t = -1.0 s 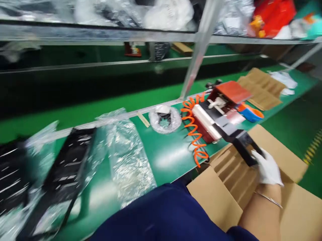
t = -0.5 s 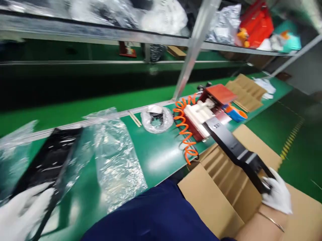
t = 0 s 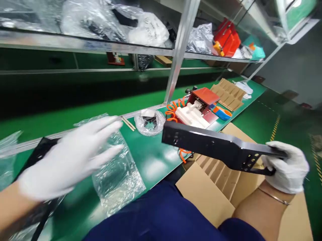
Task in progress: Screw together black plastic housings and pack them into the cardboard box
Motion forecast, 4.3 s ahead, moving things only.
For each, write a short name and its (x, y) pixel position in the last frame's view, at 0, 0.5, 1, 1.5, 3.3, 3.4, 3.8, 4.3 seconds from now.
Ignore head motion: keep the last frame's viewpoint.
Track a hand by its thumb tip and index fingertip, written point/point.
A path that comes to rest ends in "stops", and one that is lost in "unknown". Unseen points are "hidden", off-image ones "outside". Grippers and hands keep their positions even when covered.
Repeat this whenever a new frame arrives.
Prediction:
long black plastic housing: (224, 149) (144, 93) (103, 84) (127, 78) (118, 118) (120, 120) (133, 125) (133, 131)
right hand: (262, 151)/(271, 146) (173, 121)/(176, 99) (131, 129)/(130, 116) (142, 121)/(149, 109) (137, 154)/(130, 153) (138, 154)/(131, 152) (133, 137)/(133, 127) unknown

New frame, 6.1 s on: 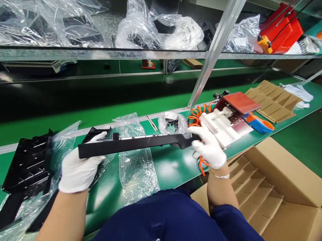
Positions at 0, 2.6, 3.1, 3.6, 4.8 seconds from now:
long black plastic housing: (141, 143) (220, 158) (219, 162) (208, 170) (198, 163)
clear plastic bag: (136, 163) (136, 163) (133, 140) (134, 136) (144, 138)
left hand: (111, 148)/(102, 138) (150, 153)/(148, 144) (147, 172)/(144, 164) (154, 147)/(155, 152) (173, 160)/(170, 165)
right hand: (191, 139)/(188, 135) (257, 169)/(258, 160) (257, 178)/(256, 163) (247, 188)/(247, 167) (229, 180)/(235, 181)

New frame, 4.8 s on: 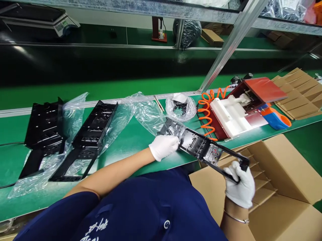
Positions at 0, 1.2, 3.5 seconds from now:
long black plastic housing: (202, 147) hidden (161, 128)
clear plastic bag: (151, 116) (156, 125) (158, 125)
left hand: (177, 142)/(174, 146) (180, 140)/(179, 146) (145, 113)/(144, 105)

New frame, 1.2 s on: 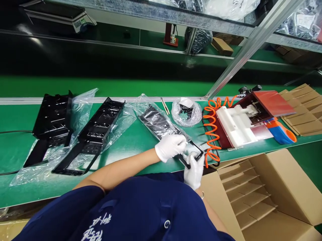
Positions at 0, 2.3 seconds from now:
left hand: (184, 145)/(182, 151) (155, 116)/(153, 107)

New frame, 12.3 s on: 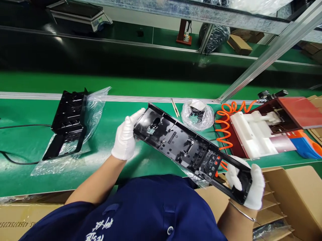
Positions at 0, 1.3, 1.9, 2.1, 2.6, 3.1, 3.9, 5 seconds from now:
long black plastic housing: (191, 153) (182, 147) (186, 146) (187, 145) (186, 145) (183, 147) (184, 144) (141, 136)
left hand: (124, 114)/(143, 111) (116, 110)/(135, 109) (121, 112)/(139, 110) (119, 114)/(139, 110) (120, 117)/(139, 111) (116, 117)/(138, 113) (119, 112)/(137, 111) (110, 114)/(129, 110)
right hand: (252, 162)/(229, 158) (255, 163)/(224, 152) (250, 159)/(230, 152) (249, 158)/(230, 152) (246, 158)/(229, 151) (241, 155)/(227, 166) (233, 156)/(225, 155) (191, 118)/(196, 116)

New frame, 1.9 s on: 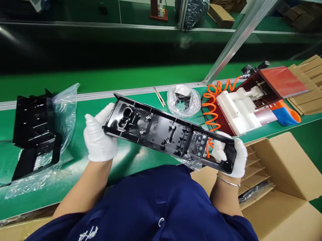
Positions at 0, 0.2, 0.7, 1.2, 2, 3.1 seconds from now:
long black plastic housing: (171, 135) (172, 135) (171, 135) (169, 137) (170, 134) (121, 134)
left hand: (84, 110)/(112, 105) (83, 113)/(112, 105) (85, 116)/(112, 106) (77, 117)/(112, 108) (85, 111)/(112, 106) (70, 115)/(100, 106)
right hand: (236, 136)/(217, 134) (234, 136)/(217, 133) (233, 136)/(216, 132) (228, 134)/(216, 147) (221, 137)/(214, 137) (179, 105)/(184, 102)

